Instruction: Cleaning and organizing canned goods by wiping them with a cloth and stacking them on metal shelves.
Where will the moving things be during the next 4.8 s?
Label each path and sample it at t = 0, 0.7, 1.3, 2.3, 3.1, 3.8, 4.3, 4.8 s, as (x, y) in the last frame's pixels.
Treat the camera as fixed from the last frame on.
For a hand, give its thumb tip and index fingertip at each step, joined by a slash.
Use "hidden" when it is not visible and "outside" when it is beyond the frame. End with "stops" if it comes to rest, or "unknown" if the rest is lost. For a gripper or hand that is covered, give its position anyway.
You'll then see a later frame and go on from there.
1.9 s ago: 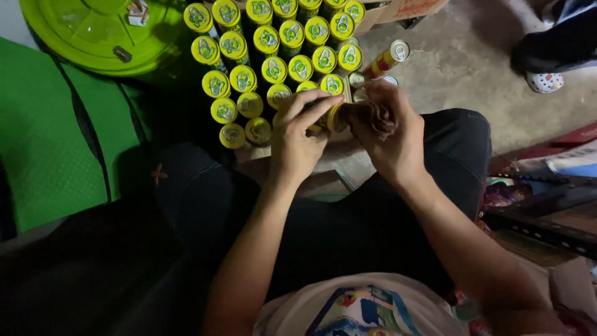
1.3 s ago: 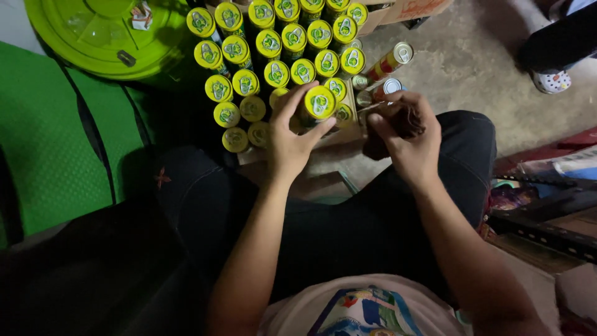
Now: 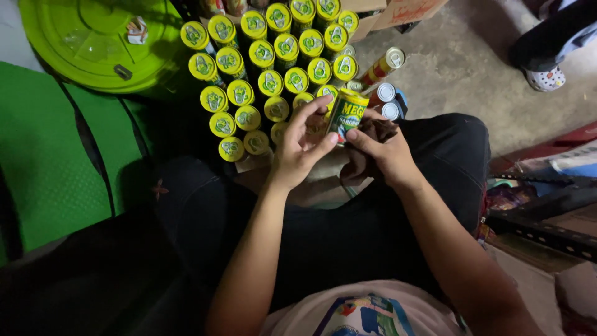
brown cloth: (368, 147) outside hidden outside (334, 131) (348, 101) (298, 129) (272, 139)
green sardine can with yellow lid: (348, 115) outside hidden hidden hidden hidden hidden hidden
green sardine can with yellow lid: (333, 128) (333, 128) (333, 128) (333, 128) (320, 130) (280, 136) hidden hidden
left hand: (336, 137)/(331, 99) outside unknown
right hand: (352, 134)/(348, 116) outside unknown

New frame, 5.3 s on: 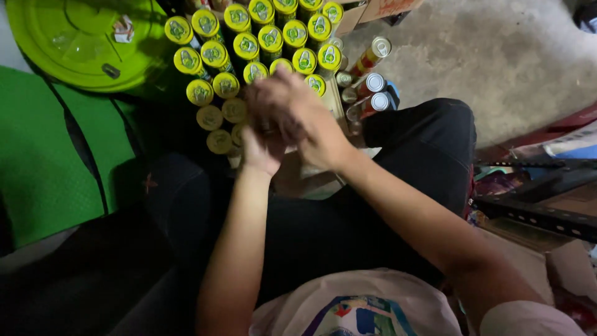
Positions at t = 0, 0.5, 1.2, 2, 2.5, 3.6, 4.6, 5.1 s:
brown cloth: (278, 112) (268, 77) (262, 109) (275, 91) (278, 103) (298, 70) (277, 93) (281, 91)
green sardine can with yellow lid: hidden hidden hidden hidden (273, 68) (272, 86) (265, 70) (262, 62)
left hand: (248, 106)/(274, 95) (249, 68)/(271, 52) (245, 92)/(249, 76) (255, 77)/(268, 62) (256, 74)/(279, 67) (260, 72)/(280, 61) (252, 79)/(283, 69) (241, 74)/(278, 65)
right hand: (279, 132)/(260, 103) (279, 88)/(256, 56) (263, 122)/(243, 96) (280, 102)/(264, 79) (285, 113)/(274, 92) (289, 81)/(272, 48) (273, 113)/(259, 88) (271, 130)/(260, 107)

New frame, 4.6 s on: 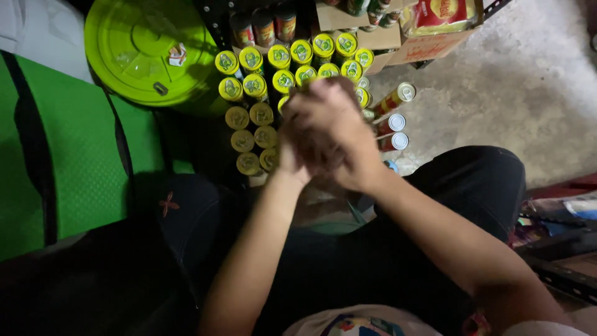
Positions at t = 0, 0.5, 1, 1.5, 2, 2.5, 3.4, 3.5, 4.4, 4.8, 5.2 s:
brown cloth: (322, 121) (325, 120) (383, 87) (362, 108) (360, 110) (354, 108) (384, 92) (389, 91) (354, 127) (371, 99) (357, 120)
green sardine can with yellow lid: (311, 99) (309, 91) (301, 93) (305, 96) (309, 95) (305, 94) (300, 87) (307, 95) (317, 105) (323, 104) (307, 90)
left hand: (292, 103)/(322, 98) (283, 97)/(318, 93) (278, 86)/(304, 75) (297, 95)/(318, 94) (297, 96)/(317, 88) (299, 96)/(312, 92) (321, 101)/(288, 67) (327, 106)/(307, 71) (320, 107)/(329, 81) (325, 119)/(329, 81) (311, 96)/(299, 68)
right hand: (314, 139)/(307, 115) (309, 154)/(303, 132) (374, 82)/(376, 72) (343, 108)/(351, 88) (338, 106)/(350, 95) (340, 105)/(351, 96) (361, 82)/(369, 80) (370, 80)/(378, 69) (335, 130)/(337, 107) (348, 96)/(365, 80) (336, 131)/(340, 97)

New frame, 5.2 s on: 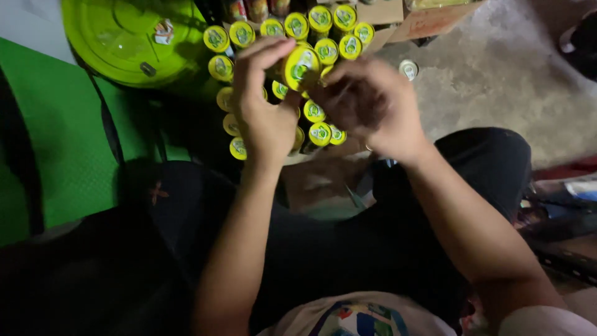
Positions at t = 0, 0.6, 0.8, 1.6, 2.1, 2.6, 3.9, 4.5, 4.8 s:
brown cloth: (353, 103) (372, 89) (357, 95) (378, 80) (409, 58) (375, 77) (376, 74) outside outside
green sardine can with yellow lid: (298, 69) (304, 78) (303, 77) (291, 69) (299, 70) (296, 79) (337, 38) outside outside
left hand: (303, 77)/(288, 44) (316, 85)/(307, 53) (312, 88)/(306, 58) (320, 82)/(275, 52) (290, 76)/(305, 52) (270, 76)/(298, 51) (329, 65)/(315, 26) unknown
right hand: (330, 114)/(334, 77) (341, 82)/(348, 58) (331, 98)/(338, 76) (343, 86)/(355, 64) (378, 55)/(392, 35) (342, 78)/(353, 62) (339, 70)/(339, 40) outside outside

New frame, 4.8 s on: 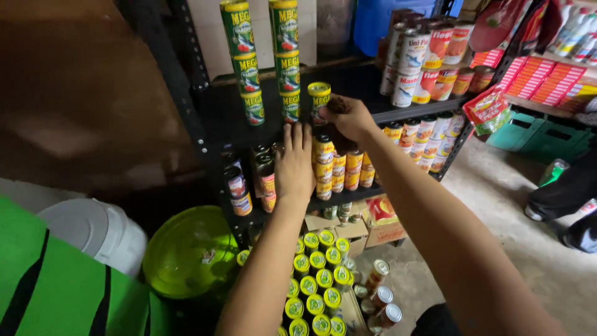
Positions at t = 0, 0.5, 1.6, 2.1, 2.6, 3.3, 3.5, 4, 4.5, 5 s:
brown cloth: (340, 117) (367, 202) (352, 323) (355, 281) (302, 295) (310, 280) (296, 305) (300, 303) stops
green sardine can with yellow lid: (336, 328) (336, 328) (331, 325) (305, 299) (302, 299) (298, 299) (286, 279) (286, 280) (284, 283) (283, 284)
left hand: (302, 155)/(305, 124) (288, 210)/(279, 177) (313, 327)/(320, 301) (302, 285)/(328, 287) (282, 299)/(294, 282) (287, 287)/(306, 276) (280, 284)/(303, 277) (284, 287)/(306, 280) (276, 289)/(302, 279) (275, 283)/(303, 277)
right hand: (320, 111)/(318, 102) (352, 185)/(354, 183) outside/(346, 324) (342, 254)/(334, 256) outside/(276, 308) (304, 289)/(296, 273) (290, 320)/(288, 303) (300, 314)/(296, 309) (302, 312)/(295, 306) (306, 310)/(298, 302)

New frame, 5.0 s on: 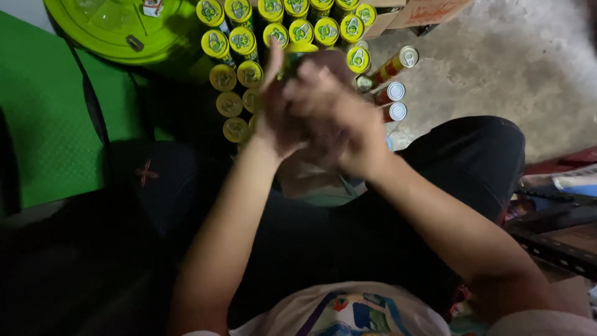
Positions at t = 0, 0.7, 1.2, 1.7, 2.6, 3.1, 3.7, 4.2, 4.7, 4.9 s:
brown cloth: (320, 98) (313, 102) (310, 100) (391, 64) (369, 87) (364, 90) (393, 66) (385, 89) (374, 88) (378, 91)
green sardine can with yellow lid: (300, 60) (296, 67) (292, 61) (322, 81) (321, 90) (313, 88) (332, 94) (319, 94) (317, 86) (315, 87)
left hand: (269, 52)/(314, 51) (271, 56)/(301, 73) (268, 47)/(308, 68) (342, 93)/(317, 48) (334, 107)/(325, 62) (331, 106)/(319, 63) (346, 100)/(335, 68) (332, 92)/(322, 73) (333, 81)/(315, 56) (328, 85)/(316, 57)
right hand: (322, 106)/(313, 93) (309, 155)/(292, 129) (304, 157)/(285, 128) (401, 49)/(388, 34) (347, 103)/(351, 72) (348, 108)/(347, 73) (382, 56)/(391, 37) (355, 87)/(368, 65) (354, 90)/(358, 67) (357, 85)/(368, 64)

